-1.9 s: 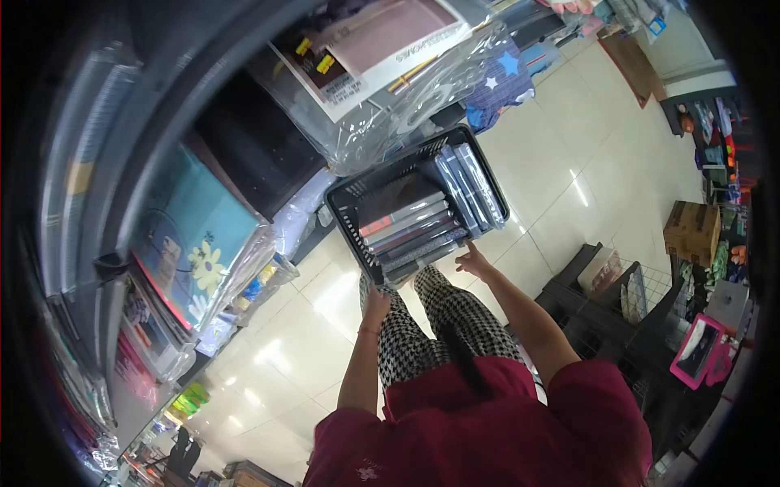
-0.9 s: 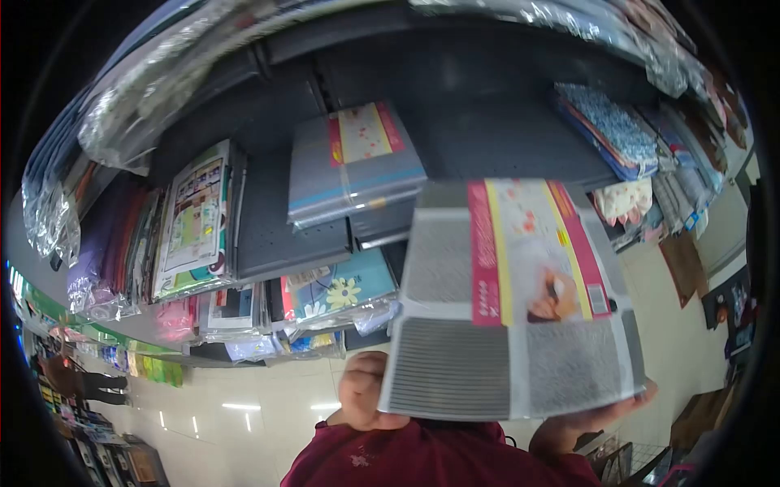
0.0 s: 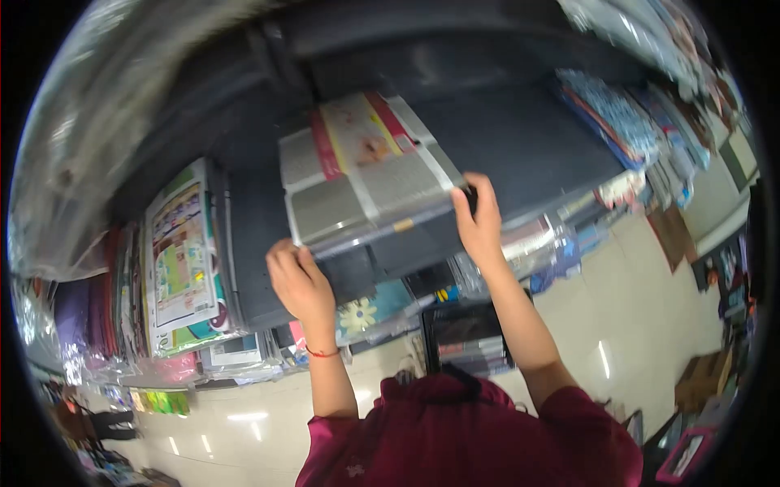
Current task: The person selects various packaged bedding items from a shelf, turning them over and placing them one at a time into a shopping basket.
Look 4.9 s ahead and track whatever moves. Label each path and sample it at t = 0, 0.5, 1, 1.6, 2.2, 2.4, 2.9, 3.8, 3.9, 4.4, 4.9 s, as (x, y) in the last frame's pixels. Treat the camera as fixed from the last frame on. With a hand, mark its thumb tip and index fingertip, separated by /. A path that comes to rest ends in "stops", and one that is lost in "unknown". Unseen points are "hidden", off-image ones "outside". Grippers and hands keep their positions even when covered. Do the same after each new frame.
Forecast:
gray checked bedding pack: (366, 170) (381, 216) stops
gray and purple patterned bedding pack: (477, 369) (477, 369) (471, 378) (498, 378) (468, 240) (382, 178) (367, 158) (333, 162) (329, 162) (314, 165) (314, 165)
gray striped bedding pack with blue label: (477, 361) (477, 361) (477, 361) hidden hidden hidden hidden (473, 376) (472, 375) (538, 355) (431, 214)
left hand: (304, 248)/(297, 248) (424, 385)/(421, 370) (447, 389)/(443, 384) (464, 385)/(456, 391) (397, 391)/(384, 390) (318, 297)/(306, 294) (296, 242)/(289, 238) (452, 383)/(442, 382) (451, 380)/(441, 381) (498, 366)/(483, 369) (366, 328)/(345, 322)
right hand: (455, 191)/(464, 179) (521, 359)/(520, 352) (500, 375)/(512, 364) (543, 370)/(546, 368) (594, 309)/(605, 296) (497, 222)/(502, 217) (470, 190)/(472, 184) (494, 378)/(505, 368) (494, 371)/(502, 366) (596, 355)/(598, 358) (555, 245)/(558, 225)

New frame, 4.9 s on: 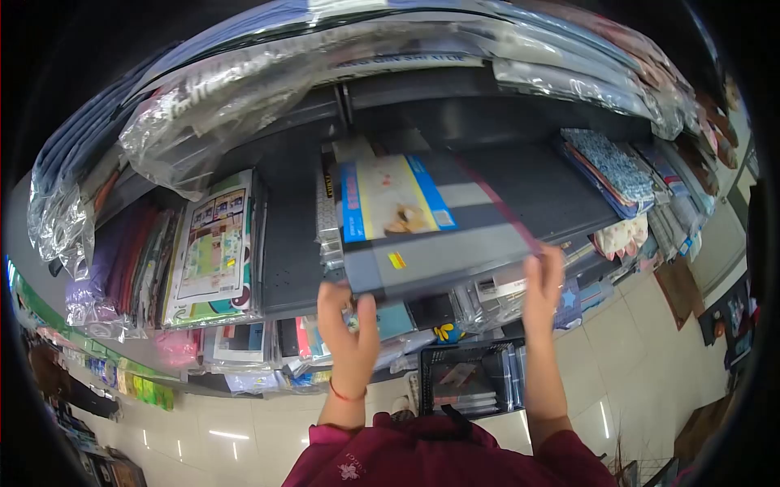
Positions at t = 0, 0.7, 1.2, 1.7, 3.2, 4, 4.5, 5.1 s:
gray striped bedding pack with blue label: (429, 225) (394, 184) (394, 209) stops
slate blue bedding pack with rust edge: (464, 406) (464, 406) (464, 406) (464, 414) (397, 166) (385, 181) (338, 175) (338, 175)
left hand: (369, 299)/(355, 291) (322, 225)/(315, 224) (419, 409)/(421, 399) (438, 414)/(434, 422) (327, 216)/(316, 225) (327, 211)/(307, 193) (423, 419)/(423, 409) (442, 401)/(435, 395)
right hand: (527, 260)/(532, 246) (460, 205)/(466, 195) (514, 420)/(513, 413) (487, 409)/(488, 411) (475, 190)/(486, 185) (449, 198)/(467, 164) (526, 414)/(522, 410) (480, 396)/(485, 393)

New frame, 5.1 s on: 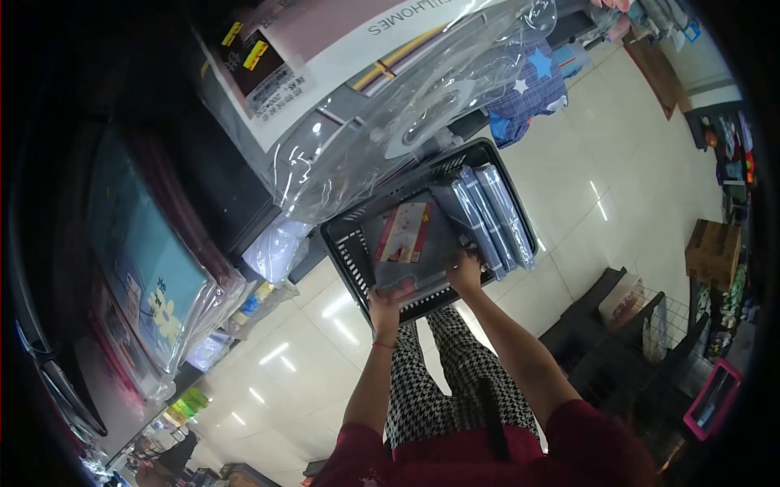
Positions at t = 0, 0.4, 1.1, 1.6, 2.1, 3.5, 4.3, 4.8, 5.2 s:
gray bedding pack with pink label: (412, 241) (420, 326) hidden hidden hidden hidden hidden hidden hidden
left hand: (389, 292)/(376, 284) (340, 377)/(342, 369) unknown
right hand: (446, 263)/(453, 253) (481, 375)/(500, 358) unknown

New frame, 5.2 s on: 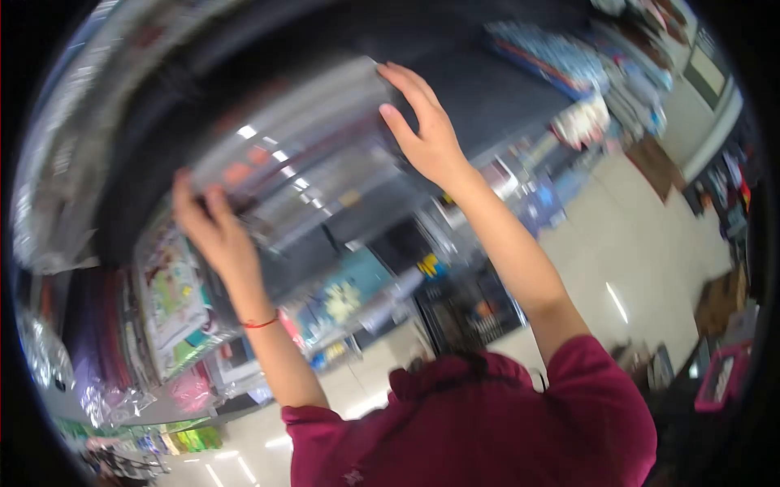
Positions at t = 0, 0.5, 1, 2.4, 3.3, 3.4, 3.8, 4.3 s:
light blue grid bedding pack: hidden hidden hidden (534, 156) (452, 93) (471, 121) stops
left hand: (211, 191)/(188, 173) (437, 377)/(422, 351) (468, 349)/(463, 327) (576, 227)/(546, 178) (461, 150)/(464, 129) (488, 213)/(498, 193) (510, 346)/(507, 331) (509, 325)/(505, 310)
right hand: (384, 110)/(384, 71) (554, 370)/(551, 368) (541, 330)/(544, 317) (618, 180)/(616, 159) (521, 103)/(517, 93) (550, 145)/(546, 139) (527, 312)/(529, 301) (527, 303)/(529, 294)

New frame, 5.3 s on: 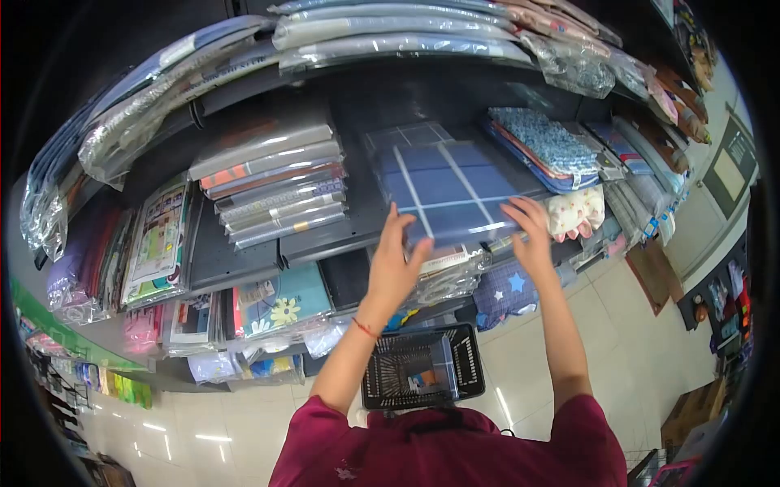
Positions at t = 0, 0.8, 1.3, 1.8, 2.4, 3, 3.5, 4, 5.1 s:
dark blue plaid bedding pack: (448, 192) (421, 154) (431, 171) stops
blue plaid bedding pack with pink label: (446, 368) (446, 368) (449, 363) (446, 359) (513, 309) (421, 145) (398, 135) (386, 147) (386, 147)
left hand: (429, 244)/(411, 219) (395, 189)/(381, 170) (417, 418)/(408, 399) (407, 378)/(394, 359) (479, 400)/(499, 382) (407, 197)/(411, 179) (402, 183)/(406, 167) (345, 405)/(351, 396) (217, 271)/(215, 258)
right hand: (520, 234)/(506, 208) (458, 177)/(463, 155) (449, 384)/(462, 375) (453, 381)/(457, 375) (562, 361)/(552, 347) (473, 183)/(455, 158) (466, 169)/(449, 143) (510, 346)/(513, 335) (399, 302)/(393, 294)

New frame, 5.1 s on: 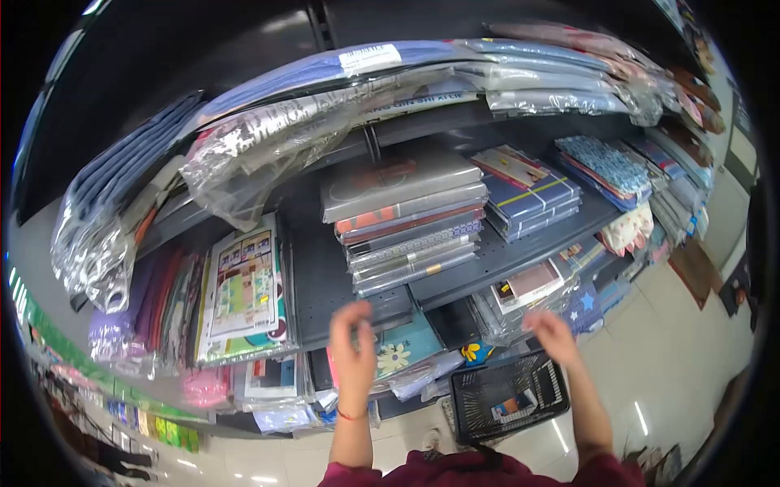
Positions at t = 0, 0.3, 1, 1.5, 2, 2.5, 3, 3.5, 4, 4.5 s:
gray bedding pack with pink label: (409, 208) (409, 208) (409, 208) (409, 208) (409, 208) (409, 208) (409, 208) (409, 202) (532, 373) (513, 408)
gray bedding pack with orange heart: (400, 179) (396, 178) (464, 330) (526, 406) (488, 416) (483, 410) (483, 410) (483, 410) hidden hidden
left hand: (369, 325)/(368, 310) (346, 230)/(323, 201) (485, 432)/(485, 438) (508, 435)/(519, 423) (475, 445)/(477, 434) (455, 431)/(457, 418) (342, 289)/(342, 270) (369, 250)/(371, 230) (573, 459)/(585, 450) (484, 421)/(491, 410)
right hand: (534, 329)/(527, 323) (461, 208)/(475, 165) (597, 310)/(614, 292) (580, 414)/(583, 400) (524, 431)/(527, 417) (525, 431)/(523, 423) (466, 223)/(459, 192) (477, 221)/(462, 195) (611, 361)/(619, 351) (541, 416)/(542, 406)

